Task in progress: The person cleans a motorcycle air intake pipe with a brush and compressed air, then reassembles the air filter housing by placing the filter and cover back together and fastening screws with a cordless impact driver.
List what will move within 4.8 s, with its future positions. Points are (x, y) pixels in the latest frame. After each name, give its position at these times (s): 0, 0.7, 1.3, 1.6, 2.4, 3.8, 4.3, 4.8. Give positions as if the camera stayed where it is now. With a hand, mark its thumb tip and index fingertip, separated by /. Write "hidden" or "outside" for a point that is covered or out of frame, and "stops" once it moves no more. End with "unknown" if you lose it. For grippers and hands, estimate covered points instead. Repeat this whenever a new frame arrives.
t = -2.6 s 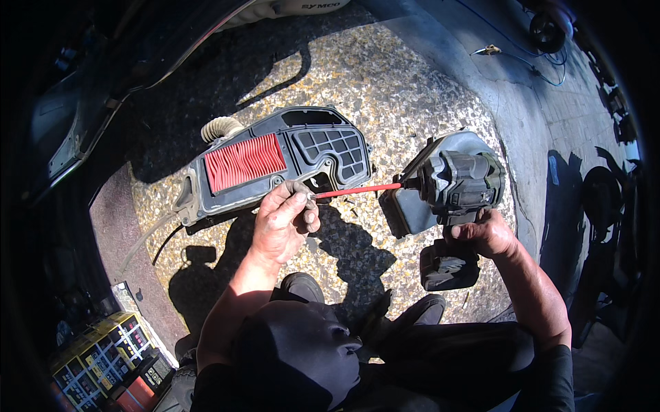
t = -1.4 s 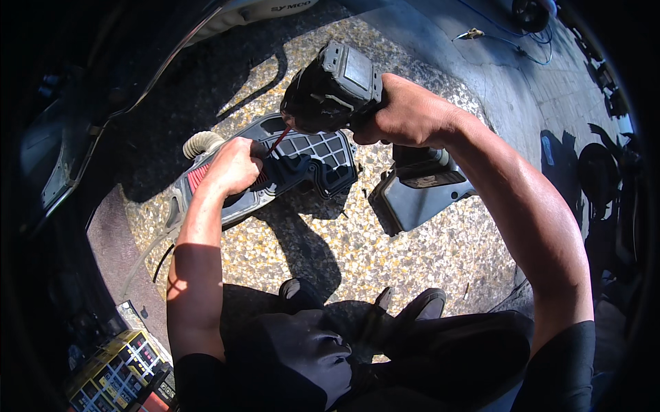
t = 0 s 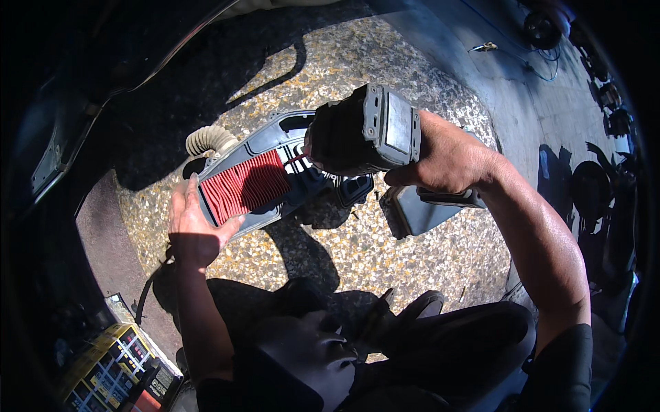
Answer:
cordless impact driver with red bit: (369, 136) (477, 230) (472, 272) (476, 259) stops
black air filter housing with red filter and hose: (270, 177) (272, 161) (245, 164) (245, 164) (245, 164) (245, 164) (224, 163) (232, 168)
gray plastic air filter cover: (421, 206) (421, 206) (421, 206) (421, 206) (422, 146) (286, 166) (289, 189) (288, 192)
left hand: (233, 218)/(189, 174) (220, 199)/(182, 159) (367, 247)/(357, 232) (390, 239)/(377, 230) (350, 213)/(325, 205) (204, 216)/(187, 203) (226, 244)/(199, 238) (229, 248)/(200, 236)
right hand: (391, 174)/(378, 146) (460, 254)/(454, 246) (457, 287)/(460, 286) (493, 193)/(498, 187) (472, 142)/(484, 126) (344, 163)/(370, 143) (352, 190)/(380, 151) (356, 195)/(376, 151)

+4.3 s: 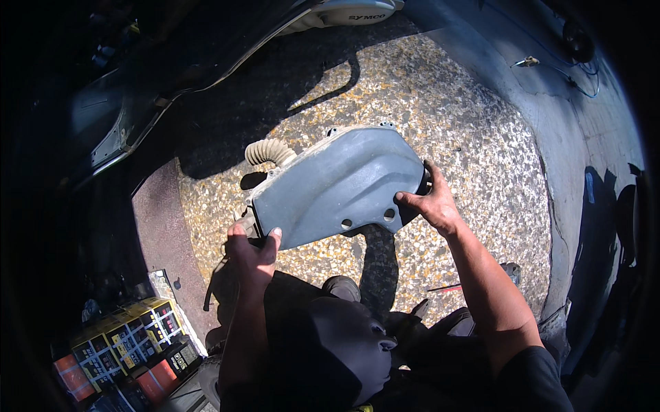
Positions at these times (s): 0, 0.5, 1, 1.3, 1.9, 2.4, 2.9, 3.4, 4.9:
black air filter housing with red filter and hose: (284, 165) (290, 171) (291, 170) (291, 171) (281, 172) (267, 164) (261, 154) (266, 146) (271, 158)
gray plastic air filter cover: (338, 187) (340, 190) (338, 190) (338, 189) (335, 190) (332, 179) (328, 171) (321, 173) (332, 178)
left hand: (276, 232)/(252, 223) (278, 236)/(254, 222) (276, 231)/(259, 221) (275, 240)/(257, 227) (283, 221)/(247, 193) (280, 206)/(249, 182) (277, 187)/(244, 161) (283, 214)/(257, 155) (282, 208)/(254, 171)
right hand: (397, 196)/(426, 162) (399, 201)/(421, 162) (405, 200)/(425, 162) (402, 203)/(423, 164) (397, 203)/(418, 163) (386, 168)/(407, 131) (346, 153)/(349, 134) (333, 133)/(340, 108) (344, 166)/(352, 139)

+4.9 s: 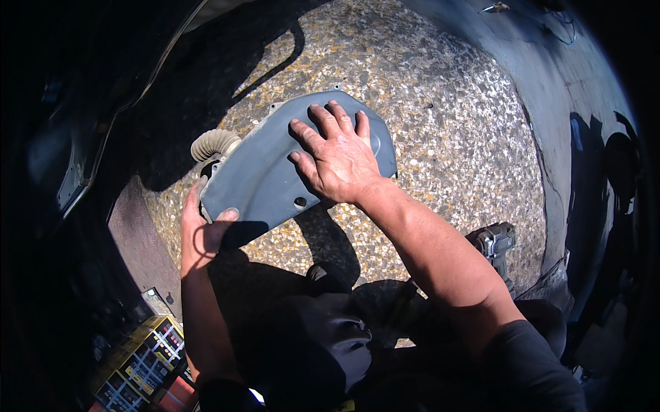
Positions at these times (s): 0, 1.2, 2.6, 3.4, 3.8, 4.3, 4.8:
cordless impact driver with red bit: (494, 245) (494, 248) (398, 254) (354, 259) (343, 260) (367, 244) (523, 212)
gray plastic air filter cover: (291, 163) (304, 154) stops
left hand: (239, 212)/(204, 175) (302, 208)/(288, 152) (308, 210)/(295, 160) (311, 213)/(298, 161) (310, 209)/(296, 160) (308, 204)/(293, 153) (298, 213)/(292, 161)
right hand: (297, 150)/(301, 116) (496, 269)/(498, 260) (442, 261)/(426, 217) (432, 249)/(408, 213) (416, 238)/(390, 211) (432, 211)/(404, 186) (514, 233)/(509, 226)

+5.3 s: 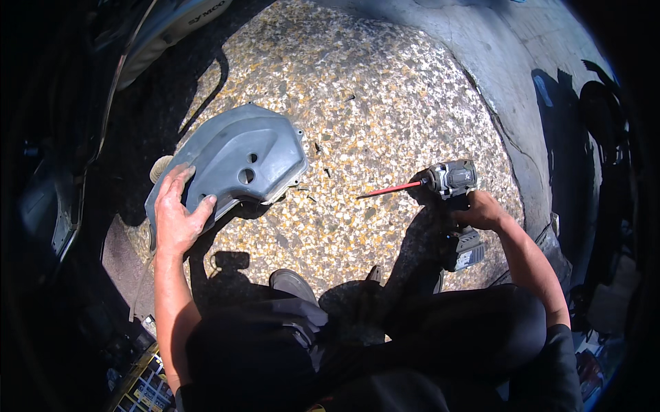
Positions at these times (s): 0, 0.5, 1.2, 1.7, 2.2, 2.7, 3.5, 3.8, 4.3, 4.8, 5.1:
handful of small screws: hidden hidden hidden hidden hidden (283, 227) (276, 231) (278, 229) (282, 238) (288, 248) (289, 245)
left hand: (208, 199)/(191, 168) (191, 181)/(178, 164) (195, 196)/(183, 176) (182, 181)/(172, 164) (287, 205)/(286, 207) (282, 220)/(287, 220) (277, 236)/(281, 228) (275, 228)/(280, 230) (292, 236)/(284, 231) (293, 240)/(296, 238) (291, 237)/(298, 232)
right hand: (457, 213)/(464, 209) (315, 164)/(317, 147) (329, 197)/(326, 185) (305, 195)/(308, 188) (295, 207)/(298, 201) (288, 241)/(287, 231) (281, 236)/(283, 231) (289, 240)/(290, 233) (329, 180)/(335, 173) (360, 104)/(359, 97) (358, 89)/(359, 90)

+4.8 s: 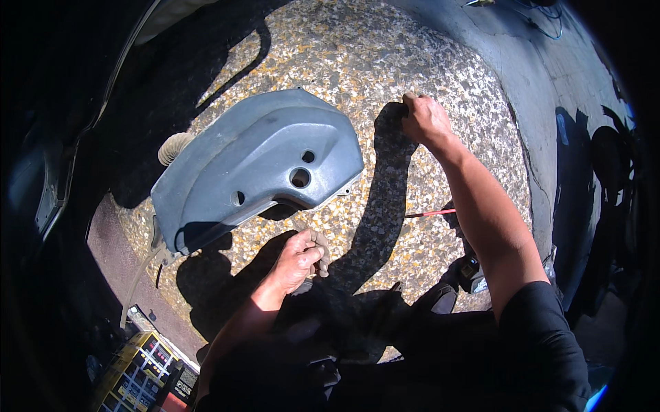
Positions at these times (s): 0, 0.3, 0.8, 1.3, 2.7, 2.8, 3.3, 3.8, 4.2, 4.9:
cordless impact driver with red bit: (469, 257) (469, 257) (469, 257) (469, 257) (470, 243) (471, 242) (468, 258) (501, 248) (503, 238) (492, 237)
black air filter housing with red filter and hose: (175, 154) (175, 154) (175, 154) (175, 154) (175, 154) (175, 154) (175, 154) (225, 216) (173, 170) (301, 227)
gray plastic air filter cover: (258, 160) (258, 160) (258, 160) (258, 160) (258, 160) (258, 160) (258, 160) (262, 154) (275, 170) (330, 250)
handful of small screws: (315, 257) (318, 255) (324, 251) (332, 241) (302, 241) (302, 240) (305, 237) hidden hidden hidden
small metal screw: hidden hidden hidden hidden (309, 228) (309, 224) (308, 221) (337, 150) (359, 147) (333, 152)
left hand: (322, 249)/(325, 248) (321, 247)/(330, 243) (317, 238)/(329, 236) (324, 228)/(340, 228) (295, 226)/(294, 223) (294, 224)/(293, 223) (300, 216)/(297, 214) (202, 104)/(187, 128) (213, 177)/(199, 170) (342, 211)/(330, 176)
right hand: (409, 114)/(408, 106) (410, 99)/(409, 100) (410, 106)/(406, 105) (434, 192)/(434, 182) (444, 266)/(440, 256) (442, 262)/(444, 259) (433, 273)/(433, 259) (475, 259)/(452, 235) (481, 253)/(460, 230) (464, 252)/(452, 232)

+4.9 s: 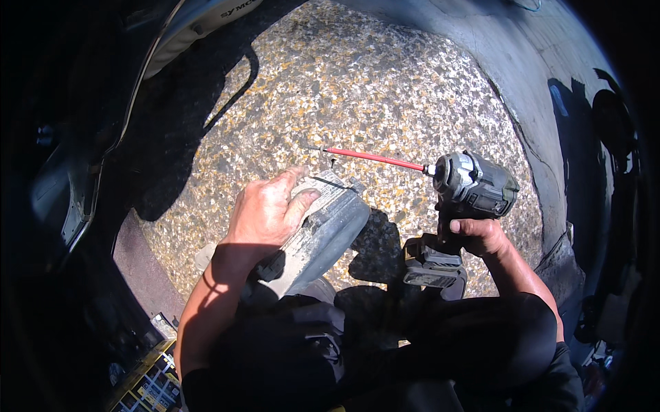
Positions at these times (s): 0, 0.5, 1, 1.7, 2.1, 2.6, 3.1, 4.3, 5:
cordless impact driver with red bit: (469, 201) (469, 211) (440, 203) (406, 246) (426, 240) (451, 226) (453, 226) (440, 213) (430, 214)
black air filter housing with red filter and hose: (294, 216) (264, 166) (260, 162) (258, 161) (254, 165) (274, 153) (274, 153) (235, 199) (238, 204)
gray plastic air filter cover: (322, 235) (289, 219) (288, 217) (287, 219) (285, 217) (297, 217) (297, 217) (274, 216) (275, 217)
handful of small screws: hidden (247, 182) (242, 179) (232, 179) (227, 178) (254, 191) (280, 197) hidden hidden
small metal screw: (316, 148) (308, 171) (273, 173) (262, 170) hidden hidden hidden hidden hidden
small metal screw: hidden hidden hidden hidden hidden hidden (283, 176) (335, 151) (326, 151)
left hand: (318, 192)/(306, 165) (268, 180)/(258, 169) (263, 185)/(252, 167) (263, 179)/(254, 160) (248, 174)/(240, 159) (247, 171)/(262, 156) (274, 174)/(286, 175) (298, 137)/(283, 132) (304, 143)/(288, 139)
right hand: (453, 225)/(440, 209) (449, 241)/(442, 225) (420, 236)/(417, 226) (398, 272)/(391, 226) (413, 248)/(403, 211) (441, 265)/(431, 242) (440, 264)/(431, 245) (419, 235)/(412, 227) (410, 237)/(405, 229)

